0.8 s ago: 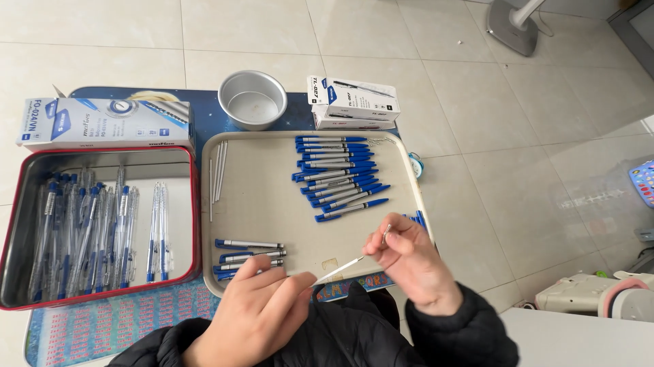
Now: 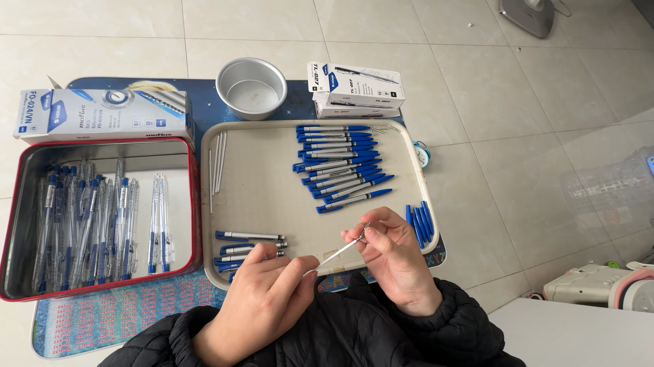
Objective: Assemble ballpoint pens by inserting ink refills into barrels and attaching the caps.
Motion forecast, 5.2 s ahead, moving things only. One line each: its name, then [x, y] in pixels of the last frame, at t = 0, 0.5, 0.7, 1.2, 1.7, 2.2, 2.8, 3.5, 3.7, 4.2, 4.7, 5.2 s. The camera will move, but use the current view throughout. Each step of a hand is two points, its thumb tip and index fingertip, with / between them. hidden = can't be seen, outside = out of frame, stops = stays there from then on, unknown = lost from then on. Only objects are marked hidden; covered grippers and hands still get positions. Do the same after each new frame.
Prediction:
white ink refill: [335, 255] [333, 255] [331, 254] [327, 251] [308, 244] [303, 245] [312, 246] [315, 234] [314, 232] [313, 228] hidden hidden
small metal spring: [364, 232] [352, 244] [349, 245] [345, 244] [328, 237] [320, 242] hidden hidden hidden hidden hidden hidden
blue pen tip cap: [410, 219] [410, 219] [419, 226] [375, 223] [336, 249] [341, 244] [338, 245] [336, 235] [338, 232] [340, 229] [331, 245] [333, 243]
grey pen barrel with blue clicker: [250, 236] [250, 236] [250, 236] [250, 236] [250, 236] [250, 236] [250, 236] [263, 234] [270, 230] [269, 231] [294, 245] [289, 248]
left hand: [309, 271]/[311, 269] [309, 269]/[313, 266] [305, 269]/[311, 265] [299, 261]/[303, 260] [281, 253]/[285, 252] [277, 249]/[281, 251] [278, 248]/[280, 247] [252, 241]/[250, 237] [260, 234]/[260, 230] [244, 234]/[258, 231] [296, 247]/[297, 243] [299, 252]/[289, 251]
right hand: [366, 230]/[363, 224] [352, 250]/[349, 229] [396, 208]/[401, 210] [381, 229]/[382, 234] [329, 253]/[332, 245] [339, 247]/[338, 244] [333, 250]/[334, 244] [331, 240]/[328, 232] [333, 236]/[326, 228] [337, 234]/[329, 224] [324, 248]/[320, 237] [328, 244]/[324, 235]

